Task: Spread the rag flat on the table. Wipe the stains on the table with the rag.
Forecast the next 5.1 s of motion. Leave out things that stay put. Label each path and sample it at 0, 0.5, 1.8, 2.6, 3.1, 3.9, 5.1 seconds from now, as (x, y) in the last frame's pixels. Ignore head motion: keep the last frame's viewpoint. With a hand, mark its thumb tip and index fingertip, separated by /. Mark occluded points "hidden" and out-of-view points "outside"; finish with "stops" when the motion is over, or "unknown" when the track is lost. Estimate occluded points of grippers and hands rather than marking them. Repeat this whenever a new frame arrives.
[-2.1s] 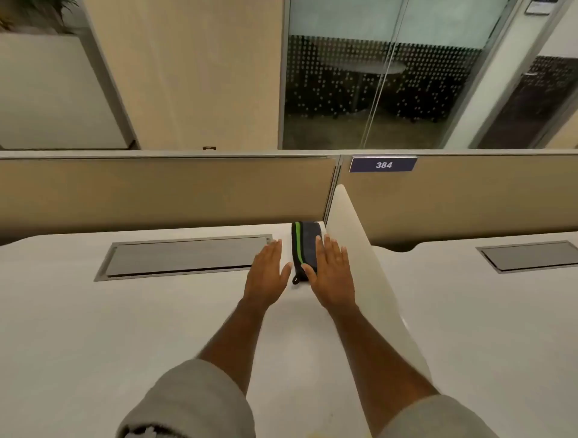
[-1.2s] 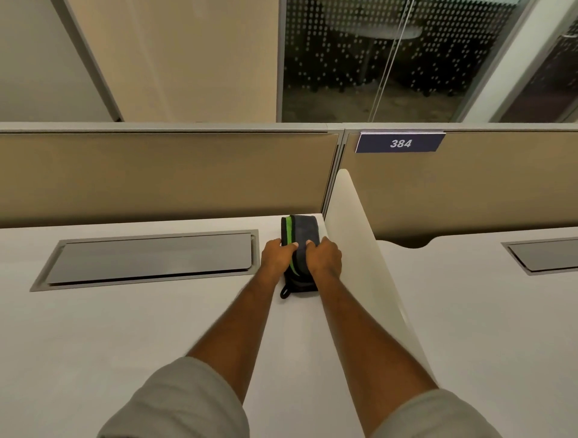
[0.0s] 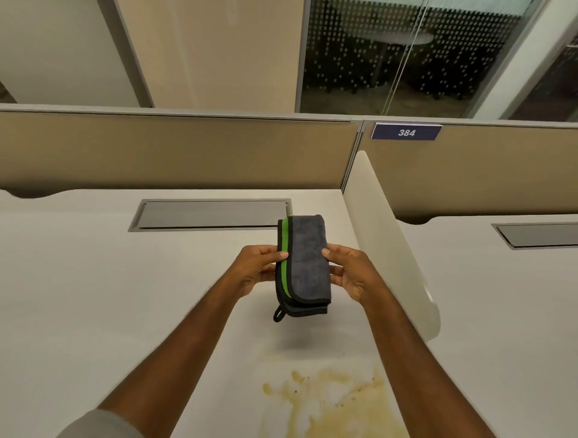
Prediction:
gray rag with green trim: (303, 266) (278, 346) (310, 383) (301, 363) (328, 399) (347, 423) (341, 422)
left hand: (285, 253)/(288, 254) (256, 324)/(260, 321) (294, 343)/(291, 343) (252, 337)/(248, 337) (273, 373)/(272, 369) (288, 384)/(286, 378) (238, 394)/(226, 357)
right hand: (321, 251)/(318, 247) (302, 327)/(303, 316) (321, 358)/(306, 341) (346, 337)/(346, 330) (369, 365)/(363, 356) (392, 387)/(392, 370) (312, 414)/(313, 373)

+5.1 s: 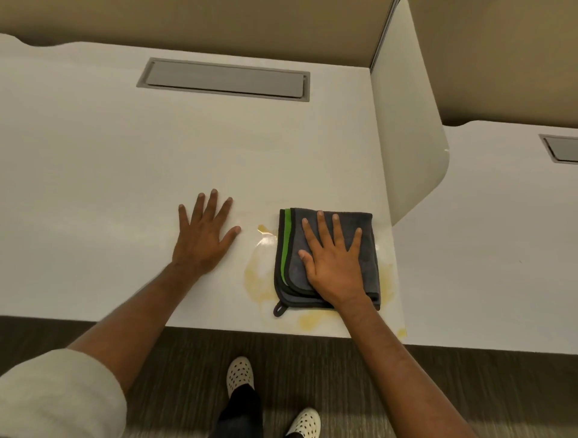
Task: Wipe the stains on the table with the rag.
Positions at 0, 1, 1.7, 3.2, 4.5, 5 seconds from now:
gray rag with green trim: (327, 258) (338, 261) (324, 271) (306, 276) (316, 251) (291, 207)
left hand: (235, 227)/(227, 199) (231, 225)/(226, 199) (225, 222)/(226, 202) (215, 234)/(210, 206) (203, 231)/(203, 207) (204, 231)/(205, 207)
right hand: (301, 250)/(308, 220) (310, 257)/(313, 228) (296, 272)/(297, 238) (278, 287)/(278, 248) (283, 248)/(290, 218) (259, 202)/(264, 179)

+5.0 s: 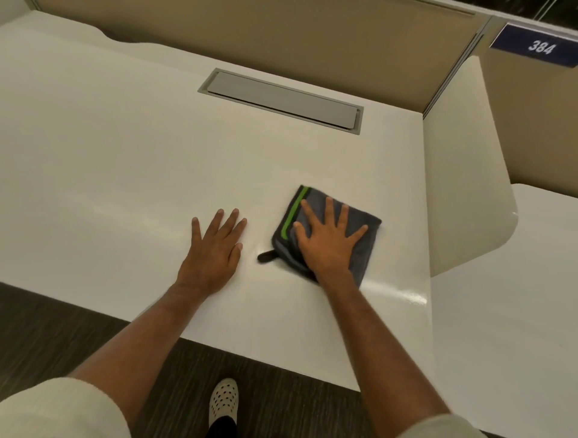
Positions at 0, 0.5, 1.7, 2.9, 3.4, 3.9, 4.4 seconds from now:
gray rag with green trim: (327, 238) (357, 308) (279, 273) (385, 311) (386, 332) (370, 277) (392, 256)
left hand: (237, 244)/(241, 220) (235, 247)/(234, 219) (212, 245)/(218, 218) (237, 248)/(237, 220) (288, 255)/(288, 225) stops
right hand: (296, 226)/(305, 203) (320, 296)/(332, 263) (237, 273)/(246, 237) (350, 294)/(374, 262) (353, 320)/(360, 282) (339, 264)/(348, 235) (365, 241)/(374, 215)

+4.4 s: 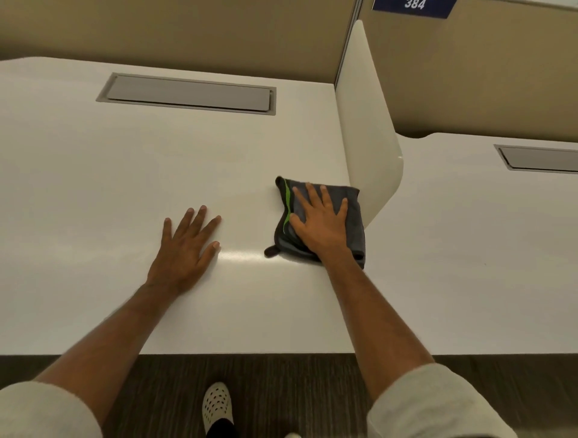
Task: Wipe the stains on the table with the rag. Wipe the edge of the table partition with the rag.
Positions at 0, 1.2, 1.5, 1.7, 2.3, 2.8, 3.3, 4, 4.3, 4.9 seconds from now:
gray rag with green trim: (321, 222) (276, 299) (331, 304) (307, 327) (277, 278) (333, 290) (349, 281) (394, 283) (395, 277) (391, 280)
left hand: (214, 242)/(215, 216) (212, 241)/(214, 217) (211, 242)/(214, 218) (211, 242)/(213, 219) (213, 241)/(215, 216) (214, 242)/(216, 218) (275, 251)/(266, 222) (338, 259)/(328, 230) stops
right hand: (292, 213)/(297, 187) (243, 292)/(251, 255) (301, 289)/(315, 257) (274, 313)/(294, 279) (245, 257)/(267, 230) (296, 270)/(326, 243) (350, 256)/(353, 239) (415, 271)/(396, 262) (409, 263)/(400, 259) (403, 270)/(394, 266)

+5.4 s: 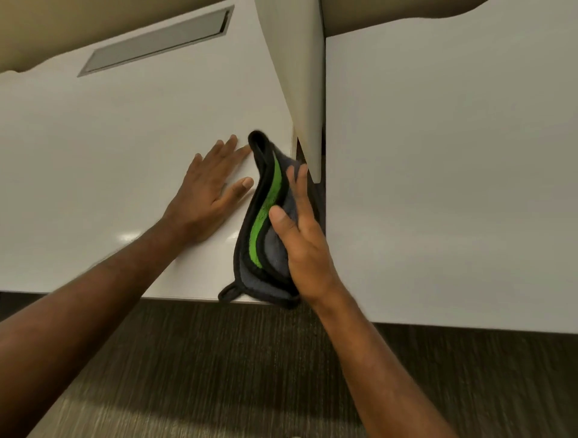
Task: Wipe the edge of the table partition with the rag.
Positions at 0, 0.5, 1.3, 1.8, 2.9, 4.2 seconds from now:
gray rag with green trim: (275, 224) (278, 201) (277, 222) (257, 299) (277, 196) (274, 202)
right hand: (272, 207)/(296, 156) (277, 175)/(295, 140) (270, 192)/(286, 168) (258, 273)/(289, 225) (273, 170)/(295, 143) (269, 171)/(294, 140)

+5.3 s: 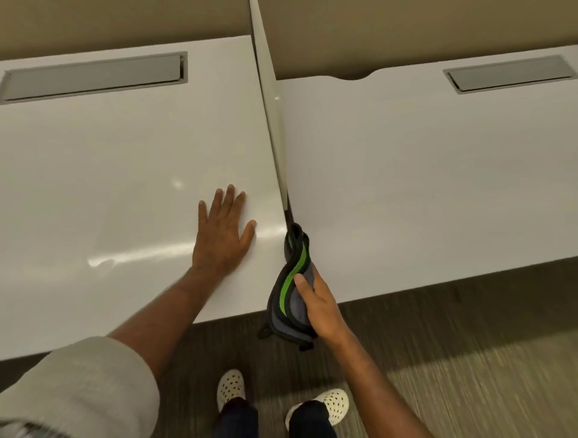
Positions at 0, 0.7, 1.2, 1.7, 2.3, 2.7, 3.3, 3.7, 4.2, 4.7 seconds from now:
gray rag with green trim: (293, 289) (336, 328) (306, 374) (281, 399) (204, 399) (163, 371) (265, 299) (144, 330) (281, 293) (156, 324)
left hand: (250, 221)/(239, 192) (248, 242)/(256, 205) (228, 252)/(248, 218) (231, 254)/(251, 220) (224, 271)/(250, 255) (217, 278)/(250, 258) (218, 280)/(250, 260) (217, 278)/(250, 260) (219, 276)/(248, 262) (221, 276)/(252, 259)
right hand: (296, 273)/(293, 256) (379, 345)/(356, 310) (341, 407)/(333, 372) (296, 430)/(296, 405) (206, 434)/(225, 395) (140, 379)/(188, 344) (254, 299)/(298, 312) (143, 323)/(189, 331) (279, 289)/(320, 302) (155, 312)/(201, 325)

